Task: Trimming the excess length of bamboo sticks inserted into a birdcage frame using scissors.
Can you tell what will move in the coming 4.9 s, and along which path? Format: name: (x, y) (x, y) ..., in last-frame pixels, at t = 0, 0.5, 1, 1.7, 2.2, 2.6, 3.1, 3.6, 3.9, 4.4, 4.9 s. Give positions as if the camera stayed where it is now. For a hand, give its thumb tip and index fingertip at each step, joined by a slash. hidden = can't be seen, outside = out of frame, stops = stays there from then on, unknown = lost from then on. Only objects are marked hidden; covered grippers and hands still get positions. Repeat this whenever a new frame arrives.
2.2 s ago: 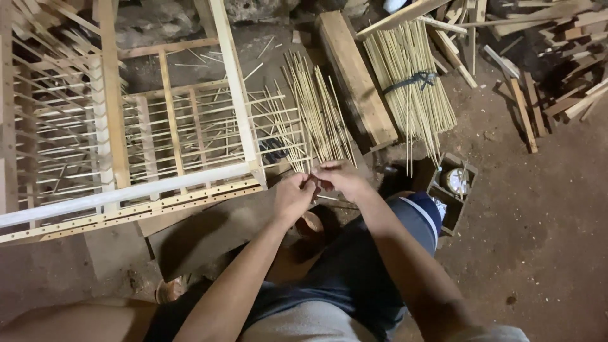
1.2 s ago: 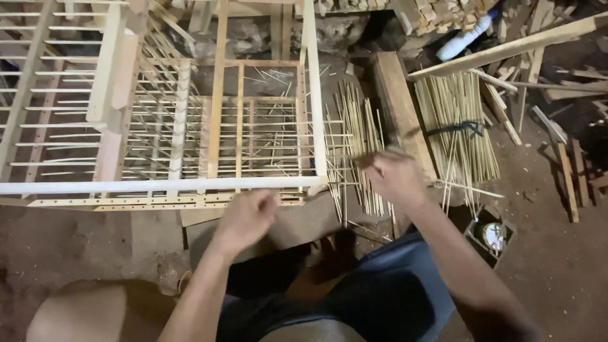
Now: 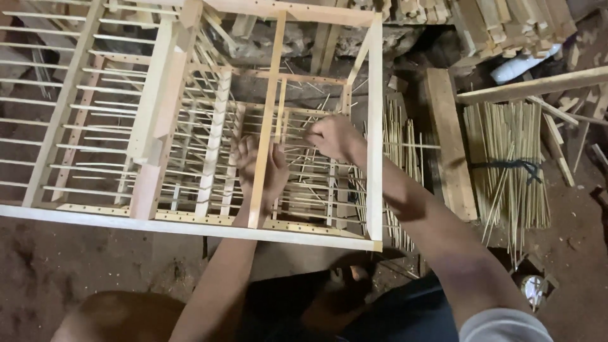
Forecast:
thin bamboo stick: (356, 142) (312, 141) (310, 143) (314, 144) hidden hidden hidden hidden hidden hidden hidden
thin bamboo stick: hidden hidden hidden hidden hidden hidden hidden (456, 165) (495, 212) (466, 279) (392, 146)
left hand: (278, 148)/(272, 150) (280, 149)/(272, 150) (262, 152)/(251, 141) (268, 153)/(259, 141) (337, 258)/(336, 246) (382, 236)/(376, 229) (386, 235)/(375, 229) (422, 250)/(415, 249) (404, 272)/(406, 276) (365, 256)/(367, 262) (287, 141)/(272, 127)
right hand: (310, 138)/(311, 143) (293, 141)/(293, 146) (258, 145)/(270, 143) (248, 135)/(262, 139) (394, 135)/(392, 130) (389, 208)/(388, 207) (394, 212)/(397, 211) (414, 238)/(410, 233) (437, 265)/(438, 256) (423, 261)/(414, 248) (330, 137)/(333, 141)

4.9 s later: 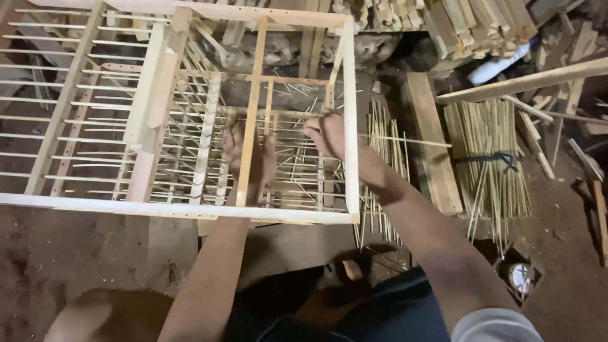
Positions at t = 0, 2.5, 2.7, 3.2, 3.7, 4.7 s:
thin bamboo stick: hidden hidden hidden hidden (379, 177) (432, 204)
left hand: (266, 135)/(251, 122) (266, 168)/(258, 158) (339, 246)/(340, 246) (384, 224)/(377, 212) (394, 229)/(380, 226) (377, 218)/(379, 228)
right hand: (307, 130)/(311, 133) (302, 121)/(304, 117) (404, 133)/(394, 129) (395, 201)/(392, 208) (390, 213)/(388, 211) (397, 212)/(394, 209)

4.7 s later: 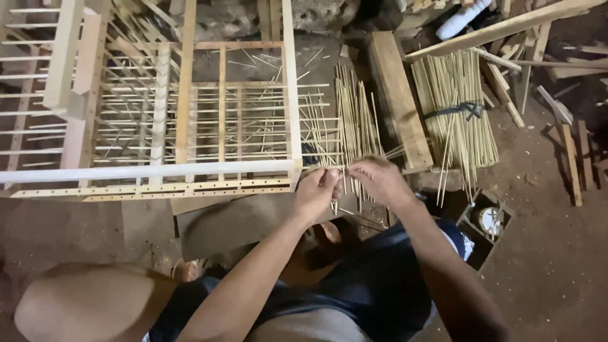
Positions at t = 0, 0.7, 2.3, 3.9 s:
thin bamboo stick: (385, 158) (317, 80) (246, 78) hidden
left hand: (333, 176)/(338, 187) (219, 102)/(205, 93) (171, 81)/(161, 75) (331, 191)/(330, 185)
right hand: (353, 170)/(350, 167) (262, 82)/(264, 85) (195, 85)/(205, 86) (351, 147)/(352, 148)

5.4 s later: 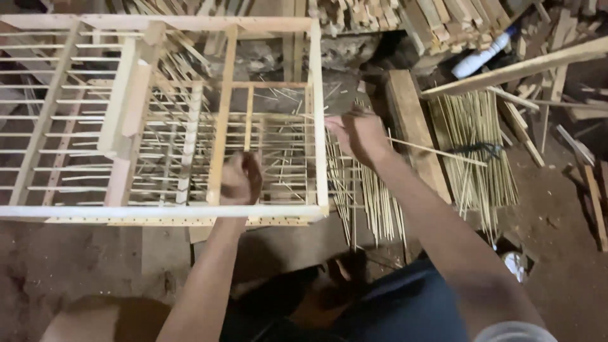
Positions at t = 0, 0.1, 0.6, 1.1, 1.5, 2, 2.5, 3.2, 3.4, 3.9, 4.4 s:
thin bamboo stick: (399, 142) (364, 120) (330, 115) (315, 112) (293, 107) (269, 107) (273, 110) hidden hidden hidden hidden
left hand: (256, 156)/(255, 161) (249, 126)/(242, 120) (248, 119)/(244, 122) (246, 121)/(242, 121) (179, 126)/(191, 128) (191, 121)/(185, 143) (190, 124)/(187, 142) (244, 173)/(247, 188) (335, 255)/(335, 256) (351, 227)/(348, 223) (351, 221)/(346, 220)
right hand: (329, 126)/(329, 125) (307, 117)/(306, 120) (268, 109)/(271, 113) (273, 101)/(270, 101) (254, 104)/(253, 109) (216, 110)/(221, 110) (217, 113)/(218, 111) (290, 124)/(287, 121) (365, 137)/(360, 133) (363, 205)/(362, 204) (364, 209)/(362, 212)

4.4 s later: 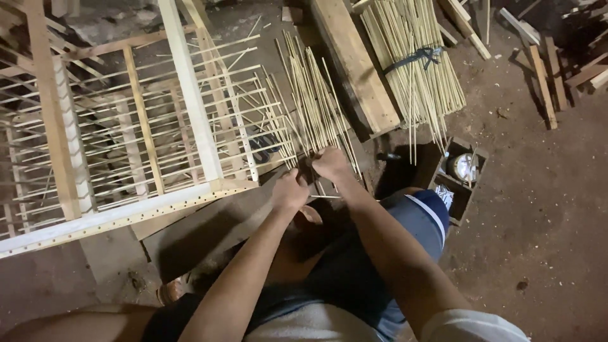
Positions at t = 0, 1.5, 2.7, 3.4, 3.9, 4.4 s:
thin bamboo stick: hidden (258, 60) (201, 56) (196, 63) (208, 63) hidden
left hand: (303, 179)/(300, 177) (156, 85)/(143, 76) (146, 96)/(128, 83) (169, 102)/(139, 90) (104, 96)/(96, 78) (201, 154)/(191, 147)
right hand: (316, 162)/(315, 165) (191, 64)/(200, 70) (118, 51)/(124, 61) (116, 77)/(124, 81) (143, 77)/(143, 72) (264, 111)/(262, 105)

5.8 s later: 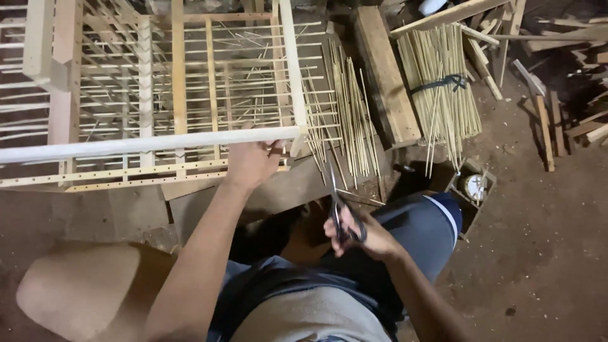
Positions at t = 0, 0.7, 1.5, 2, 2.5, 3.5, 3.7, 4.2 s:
dark-handled scissors: (339, 209) (317, 181) (307, 150) (300, 142) (299, 142) (313, 166) (327, 175) (301, 150)
left hand: (283, 144)/(273, 148) (278, 143)/(270, 150) (269, 145)/(264, 150) (271, 143)/(261, 154) (270, 148)/(263, 151) (276, 136)/(273, 134) (278, 132)/(276, 133) (280, 136)/(275, 133)
right hand: (339, 203)/(328, 226) (317, 182)/(314, 201) (296, 142)/(300, 147) (285, 139)/(287, 146) (283, 137)/(286, 145) (311, 173)/(312, 187) (320, 181)/(326, 196) (292, 167)/(301, 178)

